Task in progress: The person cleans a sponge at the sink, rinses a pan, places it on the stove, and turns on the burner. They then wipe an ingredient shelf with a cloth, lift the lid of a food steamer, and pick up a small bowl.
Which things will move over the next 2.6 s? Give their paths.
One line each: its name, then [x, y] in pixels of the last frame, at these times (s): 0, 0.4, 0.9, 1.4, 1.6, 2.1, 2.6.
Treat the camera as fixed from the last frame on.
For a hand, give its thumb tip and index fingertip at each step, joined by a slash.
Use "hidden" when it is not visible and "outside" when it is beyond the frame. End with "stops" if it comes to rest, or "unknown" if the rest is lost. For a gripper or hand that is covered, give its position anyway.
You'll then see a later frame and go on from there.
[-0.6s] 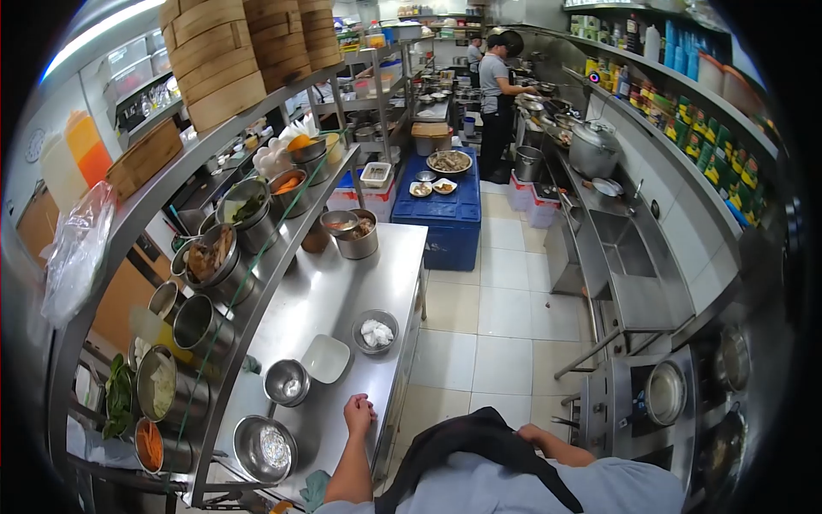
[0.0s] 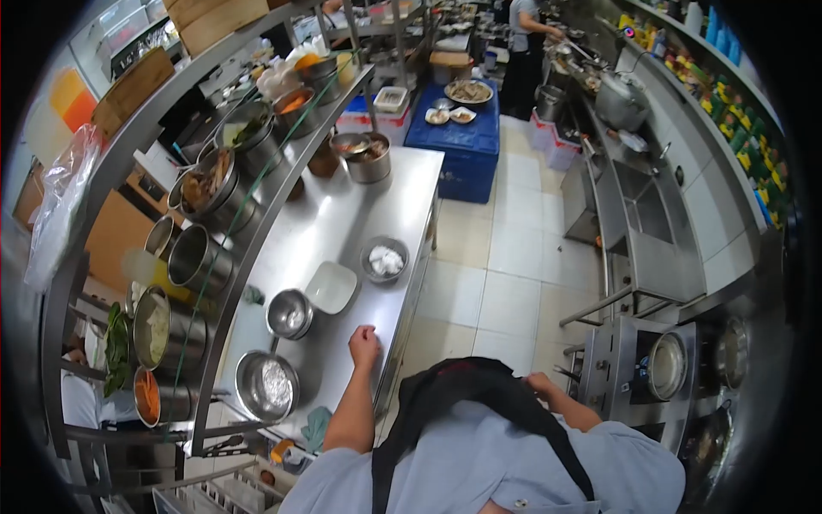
small metal bowl of white food: [384, 260] [384, 260] [384, 260] [469, 229] [546, 206] [627, 182] [652, 176]
left hand: [370, 330]/[374, 330] [370, 330]/[373, 329] [379, 277]/[383, 286] [461, 233]/[460, 232] [537, 199]/[533, 200] [619, 167]/[615, 171] [642, 160]/[643, 161]
right hand: [521, 381]/[521, 383] [531, 385]/[530, 386] [535, 385]/[534, 388] [563, 279]/[563, 283] [581, 216]/[580, 216] [638, 193]/[640, 194] [658, 183]/[660, 184]

